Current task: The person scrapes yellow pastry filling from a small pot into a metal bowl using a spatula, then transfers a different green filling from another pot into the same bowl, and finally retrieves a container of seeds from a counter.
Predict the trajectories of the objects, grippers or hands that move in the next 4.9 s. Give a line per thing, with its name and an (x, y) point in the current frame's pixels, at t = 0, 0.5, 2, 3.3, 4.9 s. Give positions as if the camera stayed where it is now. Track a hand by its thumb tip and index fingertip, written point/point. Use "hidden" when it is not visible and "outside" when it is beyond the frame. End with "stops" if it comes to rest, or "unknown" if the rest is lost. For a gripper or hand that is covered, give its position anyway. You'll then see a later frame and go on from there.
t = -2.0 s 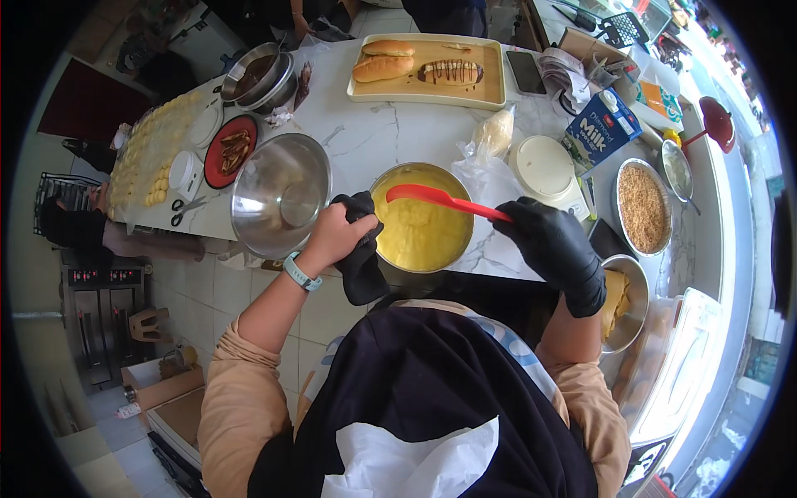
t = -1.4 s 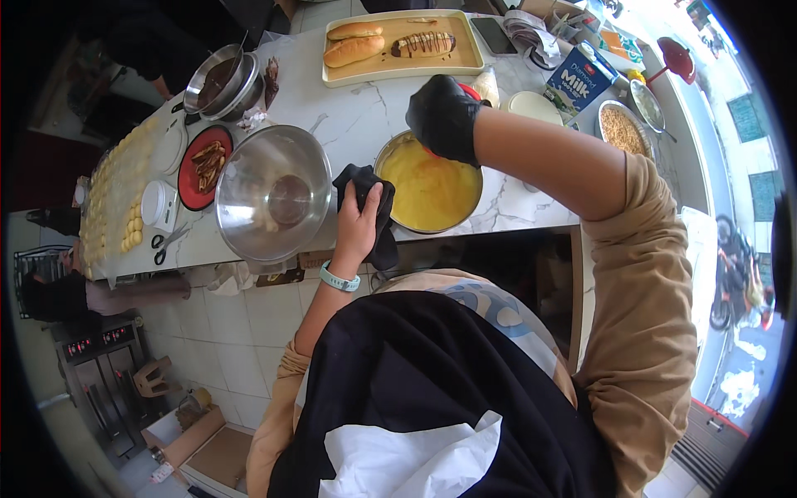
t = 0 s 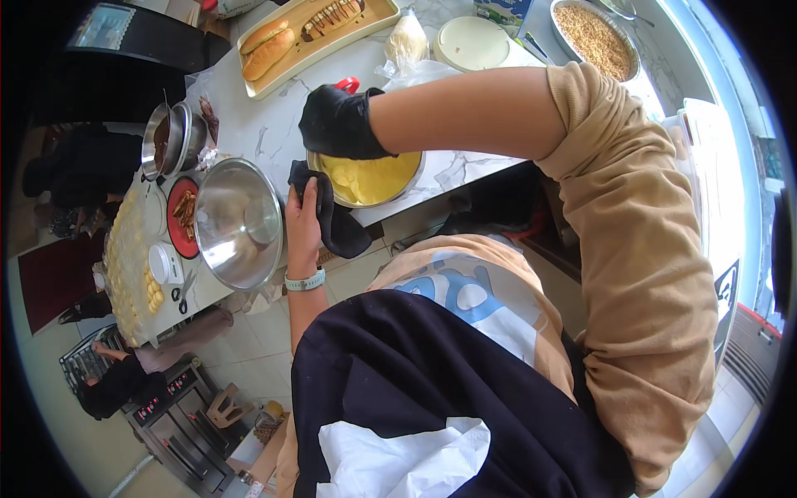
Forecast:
small steel saucepan: (366, 162) (364, 154) (383, 141) (173, 252) (184, 233)
red spatula: (345, 90) (375, 138) (378, 165) (154, 223) (164, 212)
black cloth: (331, 212) (335, 210) (348, 199) (126, 271) (143, 257)
left hand: (310, 178)/(314, 168) (309, 170)/(317, 169) (344, 168)/(333, 179) (147, 254)/(134, 258) (159, 249)/(142, 253)
right hand: (340, 134)/(339, 129) (388, 134)/(395, 125) (398, 141)/(405, 138) (176, 206)/(167, 205) (186, 197)/(184, 195)

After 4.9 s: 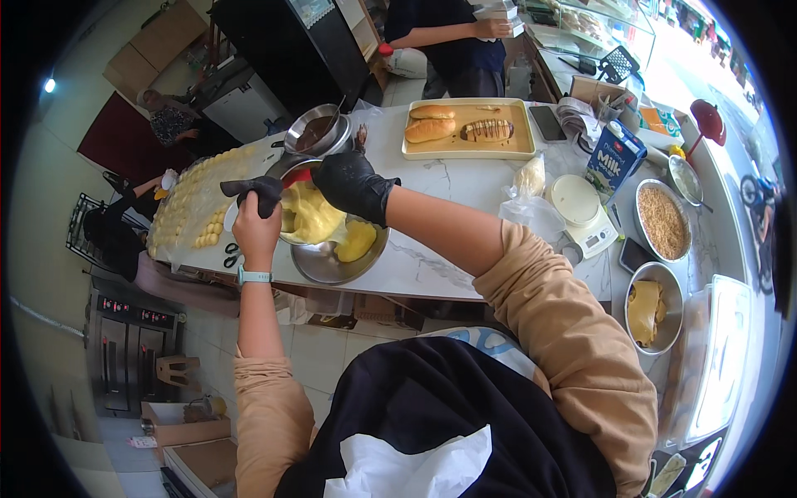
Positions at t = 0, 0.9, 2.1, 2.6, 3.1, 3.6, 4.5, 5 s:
small steel saucepan: (310, 203) (314, 198) (320, 191) (324, 189) (312, 188) (311, 192) (313, 183) (290, 194)
red spatula: (305, 177) (348, 207) (349, 193) (348, 216) (351, 240) (344, 210) (345, 225) (362, 237)
black cloth: (259, 192) (262, 194) (263, 180) (270, 171) (259, 172) (263, 174) (262, 170) (239, 187)
left hand: (276, 198)/(261, 188) (277, 200)/(262, 195) (278, 189)/(263, 182) (286, 178)/(272, 172) (276, 180)/(261, 175) (277, 182)/(262, 174) (278, 177)/(264, 173) (253, 191)/(239, 189)
right hand: (330, 181)/(328, 179) (359, 209)/(360, 212) (367, 193)/(368, 191) (359, 211)/(358, 218) (378, 234)/(372, 230) (375, 217)/(372, 213) (365, 226)/(357, 227) (399, 251)/(384, 232)

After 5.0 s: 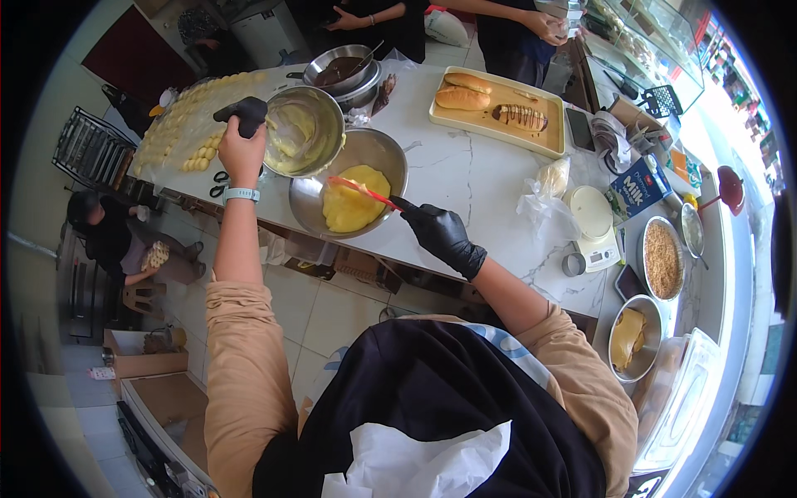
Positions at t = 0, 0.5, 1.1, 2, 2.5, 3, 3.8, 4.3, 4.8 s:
small steel saucepan: (301, 131) (302, 133) (302, 130) (309, 134) (303, 127) (302, 138) (336, 95) (484, 179) (497, 214)
red spatula: (371, 193) (366, 169) (364, 181) (356, 120) (352, 178) (385, 170) (413, 209) (560, 253) (573, 261)
black cloth: (247, 113) (246, 113) (247, 111) (258, 110) (249, 112) (247, 120) (278, 101) (454, 128) (444, 164)
left hand: (262, 120)/(246, 115) (263, 120)/(246, 115) (262, 118)/(243, 112) (273, 119)/(257, 116) (265, 119)/(249, 116) (262, 126)/(246, 119) (293, 93)/(281, 93) (462, 139)/(455, 119) (464, 123)/(453, 121)
right hand: (408, 216)/(396, 194) (399, 197)/(392, 171) (408, 219)/(390, 190) (384, 149)/(381, 135) (387, 197)/(375, 185) (432, 194)/(414, 173) (451, 227)/(439, 221) (586, 291)/(571, 274) (592, 299)/(578, 285)

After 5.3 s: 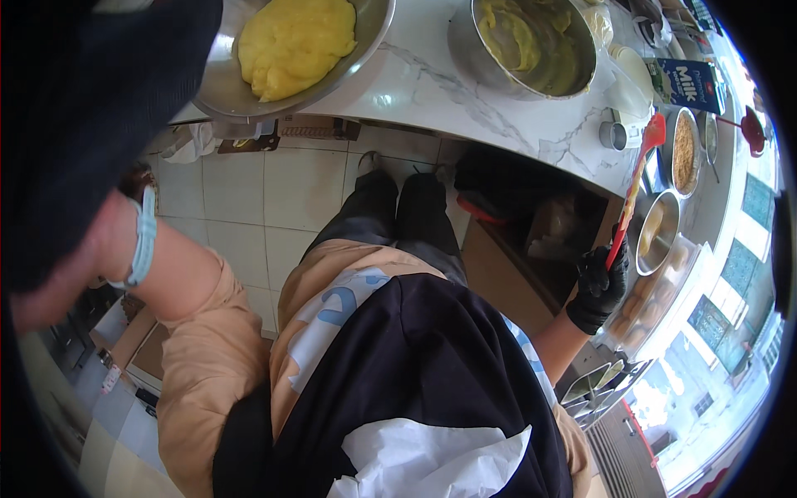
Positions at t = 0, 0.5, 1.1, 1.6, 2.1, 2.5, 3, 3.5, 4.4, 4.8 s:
small steel saucepan: (523, 45) (523, 45) (523, 45) (523, 45) (523, 45) (508, 40) (490, 50) (504, 52) (495, 40) (505, 44)
red spatula: (633, 193) (566, 239) (550, 276) (601, 259) (636, 195) (657, 173) (630, 113) (563, 49) (531, 74) (526, 49)
black cloth: (337, 128) (267, 284) (322, 239) (431, 108) outside outside (444, 6) (458, 7) (440, 7) (444, 10)
right hand: (622, 256)/(608, 216) (573, 286)/(560, 259) (557, 318)/(550, 294) (600, 312)/(597, 279) (630, 265)/(627, 229) (652, 238)/(646, 209) (650, 171)/(645, 150) (580, 62)/(580, 58) (562, 70)/(563, 57) (561, 51)/(571, 41)

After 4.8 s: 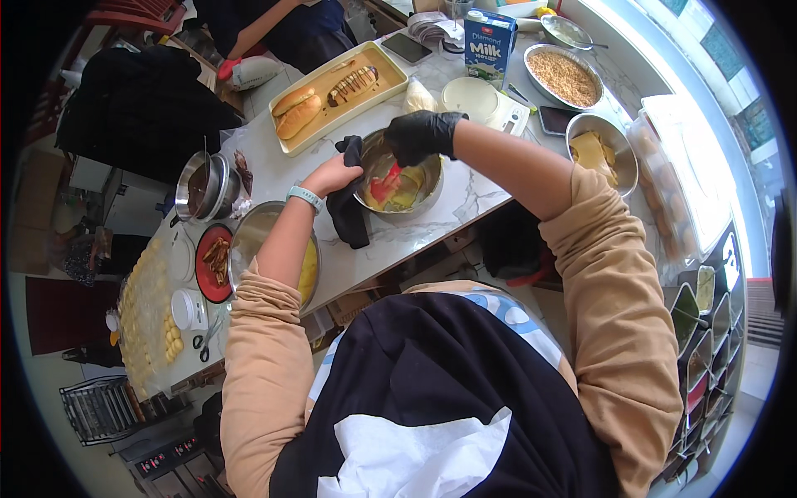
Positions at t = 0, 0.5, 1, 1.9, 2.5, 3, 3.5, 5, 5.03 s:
small steel saucepan: (397, 173) (364, 137) (207, 163) (183, 249) (189, 253) (191, 251) (191, 259) (176, 256) (174, 258)
red spatula: (390, 178) (362, 144) (211, 148) (208, 227) (186, 209) (206, 246) (199, 219) (250, 253) (252, 254)
black cloth: (347, 193) (318, 168) (154, 163) (142, 253) (151, 254) (147, 252) (148, 260) (148, 277) (146, 278)
left hand: (363, 165)/(360, 164) (319, 139)/(313, 131) (175, 178)/(157, 167) (166, 267)/(146, 260) (172, 270)/(151, 263) (177, 272)/(155, 266) (177, 277)/(154, 270) (160, 276)/(147, 273) (158, 277)/(145, 275)
right hand: (403, 157)/(404, 143) (389, 127)/(382, 125) (239, 127)/(238, 130) (215, 203)/(208, 206) (217, 192)/(195, 198) (217, 234)/(206, 235) (221, 212)/(215, 209) (307, 253)/(268, 244) (310, 253)/(271, 244)

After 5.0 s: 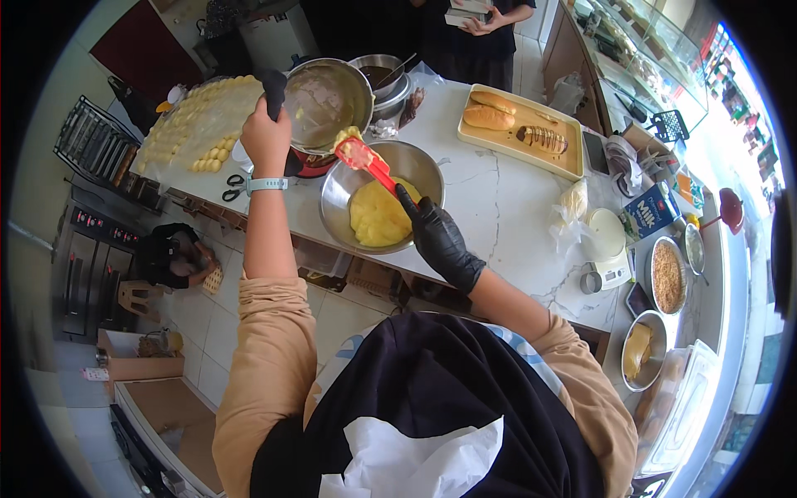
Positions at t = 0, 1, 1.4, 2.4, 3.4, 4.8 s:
small steel saucepan: (325, 106) (352, 119) (339, 124) (362, 125) (369, 118) (315, 105)
red spatula: (379, 172) (387, 167) (399, 203) (368, 106) (401, 120) (385, 172)
black cloth: (274, 92) (304, 85) (291, 92) (318, 83) (329, 75) (266, 106)
left hand: (285, 102)/(276, 88) (309, 112)/(302, 93) (297, 119)/(290, 98) (321, 112)/(316, 90) (324, 106)/(321, 85) (271, 109)/(264, 108)
right hand: (420, 218)/(403, 182) (419, 177)/(406, 169) (449, 237)/(429, 210) (408, 123)/(385, 110) (422, 154)/(411, 135) (426, 218)/(404, 183)

